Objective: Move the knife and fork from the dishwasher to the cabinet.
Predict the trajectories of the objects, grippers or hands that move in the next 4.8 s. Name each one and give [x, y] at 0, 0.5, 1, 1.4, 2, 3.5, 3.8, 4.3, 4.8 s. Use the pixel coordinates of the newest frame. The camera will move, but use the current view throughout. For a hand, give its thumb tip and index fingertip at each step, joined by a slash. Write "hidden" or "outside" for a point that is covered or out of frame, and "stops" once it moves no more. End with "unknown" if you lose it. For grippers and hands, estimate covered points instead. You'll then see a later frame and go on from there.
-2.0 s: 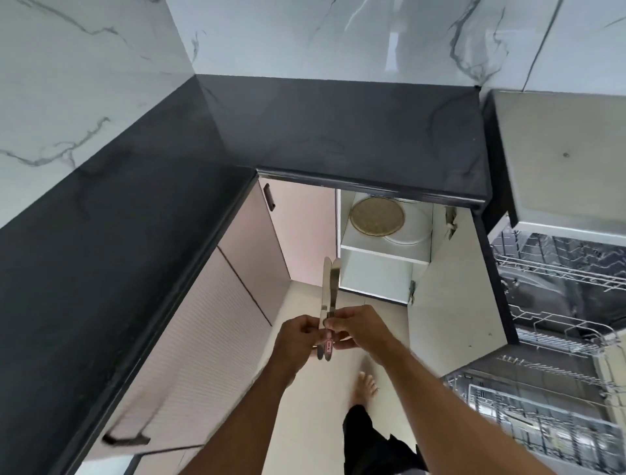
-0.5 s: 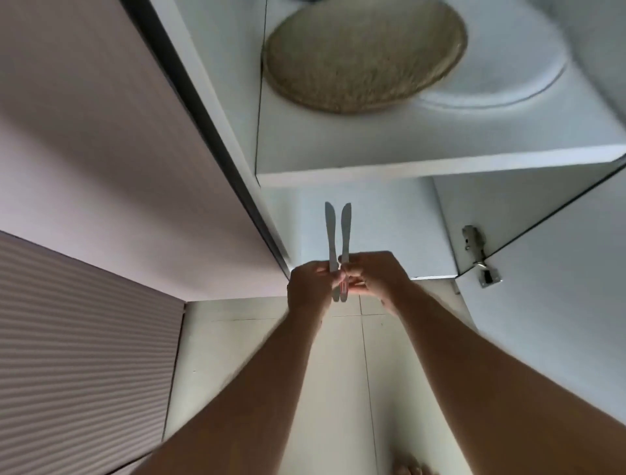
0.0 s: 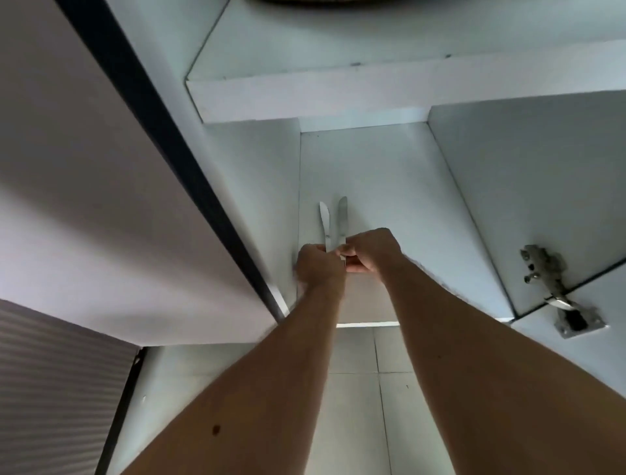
steel table knife with red label: [328, 238] [320, 220] [304, 241] [306, 234] [306, 245] [313, 236] stops
steel table knife with red label: [342, 233] [335, 229] [327, 235] [328, 240] [326, 246] [335, 238] stops
left hand: [334, 251]/[327, 250] [322, 240]/[318, 236] [330, 266]/[324, 244] [328, 267]/[316, 254] [320, 287]/[319, 264] unknown
right hand: [336, 253]/[339, 252] [337, 249]/[338, 236] [336, 255]/[332, 253] [344, 257]/[334, 249] [328, 263]/[332, 248] unknown

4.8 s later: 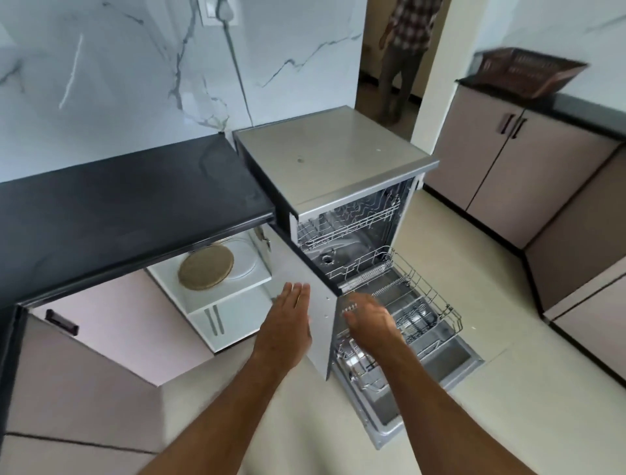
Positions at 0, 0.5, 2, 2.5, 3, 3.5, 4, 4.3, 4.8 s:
steel fork: hidden hidden [393, 329] [394, 332] [392, 332] [393, 297] [392, 258] [380, 252] [390, 284]
steel fork: hidden hidden [400, 330] [401, 333] [400, 331] [404, 303] [409, 264] [413, 263] [415, 280]
left hand: [308, 314]/[305, 279] [388, 326]/[391, 289] [383, 327]/[387, 321] [388, 336]/[389, 332] [392, 341]/[390, 333] [391, 310]/[393, 306] [396, 263]/[395, 272] [380, 263]/[391, 265] [392, 296]/[399, 295]
right hand: [339, 314]/[341, 305] [440, 313]/[439, 302] [397, 333]/[393, 335] [392, 332]/[393, 340] [392, 334]/[392, 338] [400, 305]/[398, 306] [408, 264]/[404, 265] [413, 263]/[408, 265] [413, 288]/[410, 290]

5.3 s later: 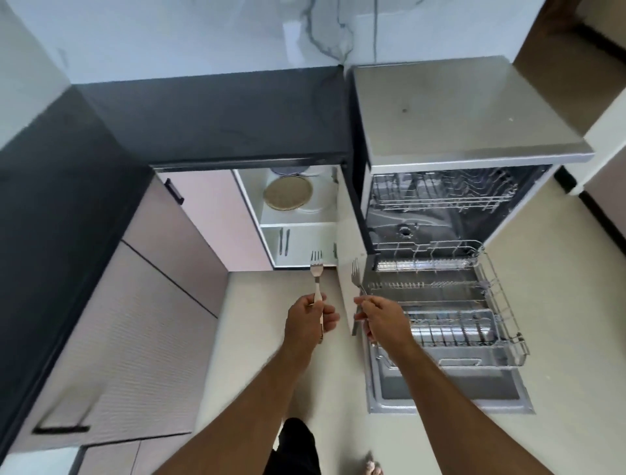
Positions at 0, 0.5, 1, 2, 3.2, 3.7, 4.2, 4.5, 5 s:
steel fork: [318, 292] [222, 240] [211, 233] [278, 244] [307, 238] stops
steel fork: [363, 293] [273, 249] [243, 240] [297, 251] [321, 240] stops
left hand: [320, 302]/[327, 301] [231, 257]/[239, 257] [222, 251]/[226, 249] [279, 258]/[286, 257] [316, 243]/[314, 242] stops
right hand: [366, 303]/[355, 304] [284, 261]/[272, 258] [251, 254]/[247, 248] [301, 261]/[299, 255] [325, 239]/[327, 240] stops

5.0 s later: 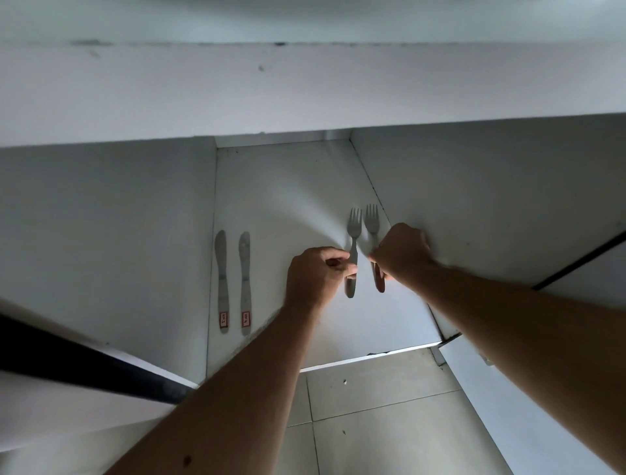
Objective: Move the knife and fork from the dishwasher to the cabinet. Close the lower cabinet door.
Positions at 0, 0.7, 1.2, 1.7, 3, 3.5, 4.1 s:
steel fork: [353, 252] [371, 261] stops
steel fork: [376, 248] [377, 248] [378, 248] [405, 256] stops
pink cabinet door with white inner side: [523, 416] [523, 416] [523, 416] [523, 416] [523, 416] [523, 416] outside
left hand: [358, 269]/[350, 256] [355, 283]/[353, 259] [357, 275]/[351, 264] [325, 294]/[324, 278] unknown
right hand: [378, 248]/[383, 254] [376, 281]/[381, 275] [380, 272]/[383, 272] [360, 275]/[373, 260] unknown

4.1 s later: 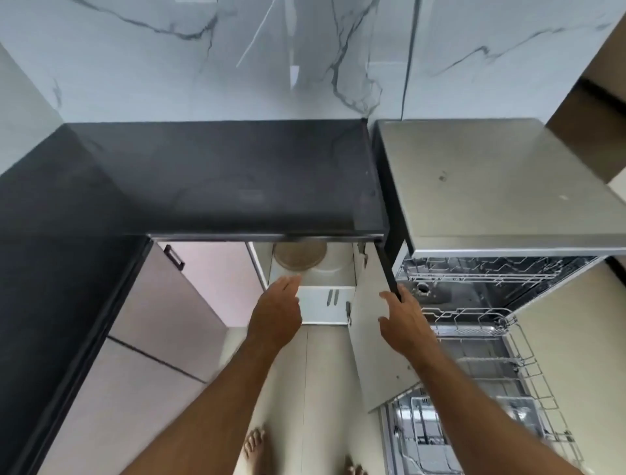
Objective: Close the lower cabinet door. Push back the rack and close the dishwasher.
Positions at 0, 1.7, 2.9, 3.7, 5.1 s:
pink cabinet door with white inner side: [381, 333] [327, 300] [328, 291] [308, 284] [308, 284]
left hand: [301, 302]/[296, 276] [228, 276]/[234, 262] [247, 245]/[254, 239] [251, 295]/[255, 278] outside/[436, 440]
right hand: [383, 321]/[382, 292] [301, 254]/[299, 256] [284, 245]/[292, 232] [309, 283]/[314, 262] outside

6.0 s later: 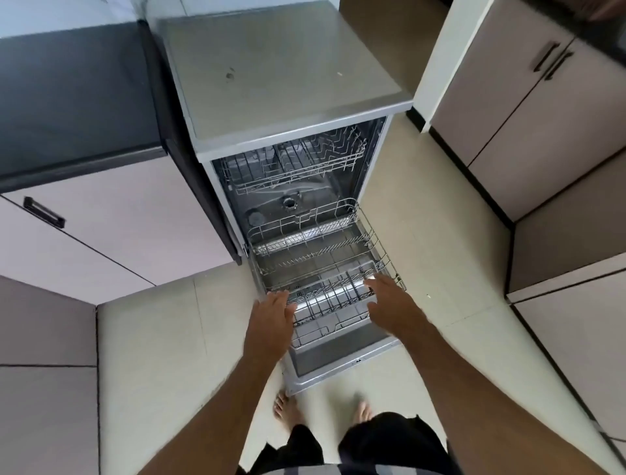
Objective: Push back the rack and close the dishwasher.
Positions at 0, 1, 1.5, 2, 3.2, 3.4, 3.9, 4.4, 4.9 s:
wire dishwasher rack with cutlery basket: [318, 269] [318, 269] [319, 264] [306, 231] [285, 196] [283, 196] [286, 195] [286, 195] hidden
left hand: [289, 302]/[286, 293] [331, 317]/[331, 308] [337, 316]/[340, 310] [320, 272]/[323, 269] [292, 203]/[295, 202] [292, 203]/[295, 202] [300, 246]/[300, 245] [327, 338]/[331, 335] [328, 373]/[339, 371]
right hand: [373, 306]/[364, 280] [358, 314]/[352, 310] [359, 311]/[349, 308] [339, 268]/[332, 267] [309, 198]/[304, 201] [310, 200]/[303, 201] [323, 239]/[322, 234] [349, 323]/[349, 323] [364, 372]/[362, 368]

